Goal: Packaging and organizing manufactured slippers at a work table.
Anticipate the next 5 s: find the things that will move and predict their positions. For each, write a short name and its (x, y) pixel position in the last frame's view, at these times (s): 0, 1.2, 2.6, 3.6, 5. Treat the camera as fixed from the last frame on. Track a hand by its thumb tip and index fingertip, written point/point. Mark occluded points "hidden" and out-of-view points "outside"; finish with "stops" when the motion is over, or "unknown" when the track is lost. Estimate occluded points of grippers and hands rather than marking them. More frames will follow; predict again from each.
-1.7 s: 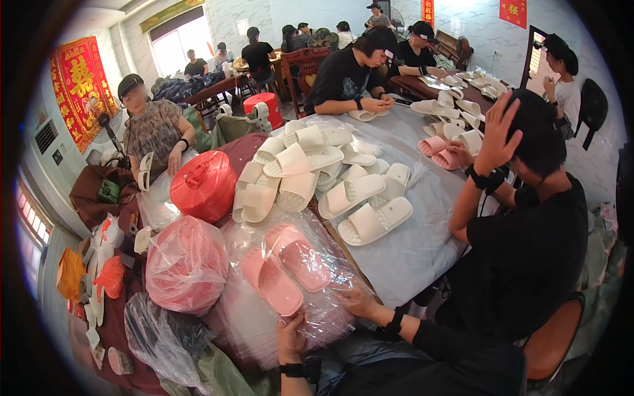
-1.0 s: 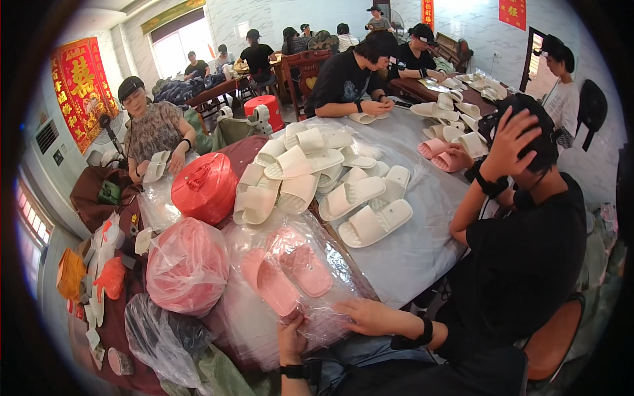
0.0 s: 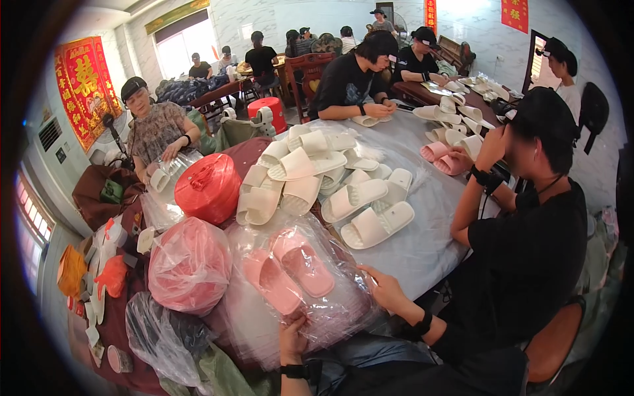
pink slippers in clear plastic bag: (288, 272) (277, 278) (276, 280) (272, 280) (274, 286)
left hand: (303, 318)/(294, 304) (274, 319)/(301, 305) (300, 321)/(295, 306) (303, 317)/(302, 306) (288, 326)/(309, 306)
right hand: (364, 284)/(360, 271) (302, 335)/(293, 321) (314, 311)/(319, 294) (299, 336)/(300, 304) (306, 334)/(304, 318)

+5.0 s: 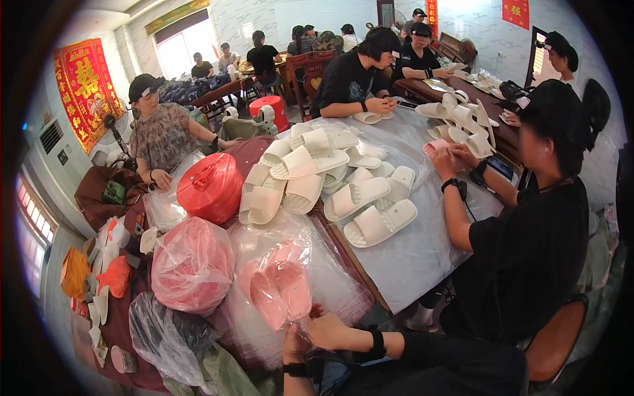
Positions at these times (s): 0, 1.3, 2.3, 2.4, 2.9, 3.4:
left hand: (290, 326)/(311, 306) (306, 321)/(308, 309) (306, 319)/(315, 309) (307, 320)/(311, 307) (311, 320)/(309, 309) (308, 319)/(309, 322)
right hand: (308, 334)/(306, 318) (306, 328)/(311, 320) (320, 324)/(312, 321) (323, 318)/(314, 315) (328, 305)/(321, 302) (321, 311)/(312, 297)

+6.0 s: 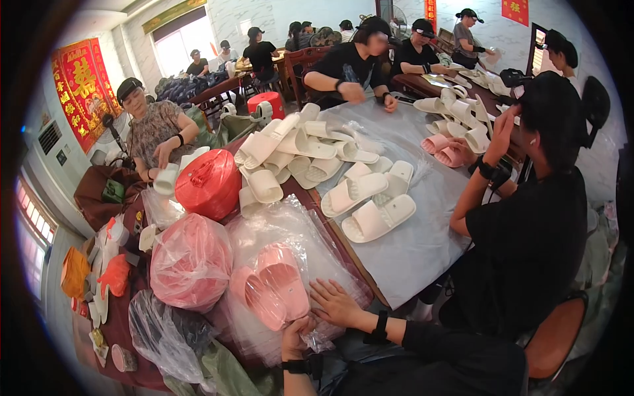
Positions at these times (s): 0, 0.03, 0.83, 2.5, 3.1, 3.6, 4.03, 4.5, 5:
pink slippers in clear plastic bag: (271, 287) (271, 288) (269, 315) outside outside outside stops
green woven sack: (224, 370) (224, 370) (224, 370) (224, 370) (224, 370) (224, 370) outside outside outside
left hand: (306, 317)/(305, 326) (306, 317)/(305, 326) (331, 337)/(337, 333) (240, 384)/(237, 383) (251, 375)/(254, 370) (272, 391)/(254, 394) outside outside outside

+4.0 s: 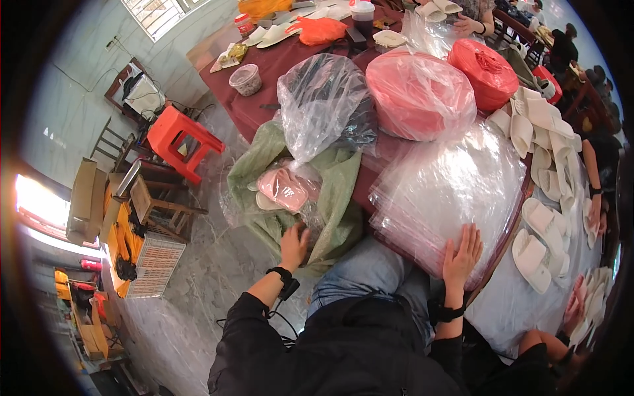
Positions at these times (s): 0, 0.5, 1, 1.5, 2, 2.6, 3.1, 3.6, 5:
green woven sack: (295, 210) (302, 207) (286, 213) (267, 212) (341, 180) stops
left hand: (309, 235)/(297, 222) (272, 215)/(260, 216) (181, 205)/(187, 202) (175, 192)/(182, 194) (321, 221)/(322, 217) (408, 248)/(413, 237) (430, 236)/(437, 225) stops

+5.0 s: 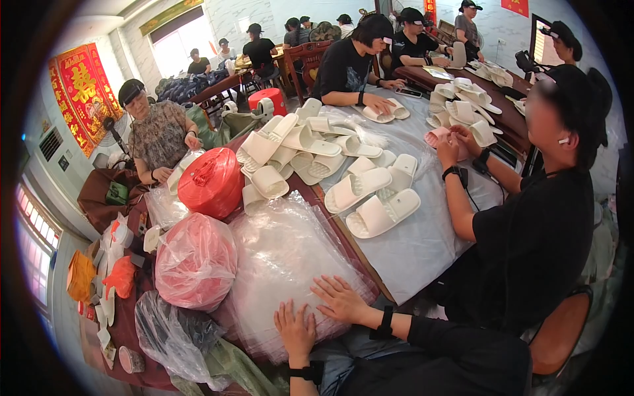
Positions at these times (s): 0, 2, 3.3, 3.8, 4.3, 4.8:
white slipper: (383, 213) (383, 213) (395, 252) (387, 250) (386, 251) (390, 269)
white slipper: (358, 189) (358, 189) (358, 189) (358, 189) (358, 189) (391, 236)

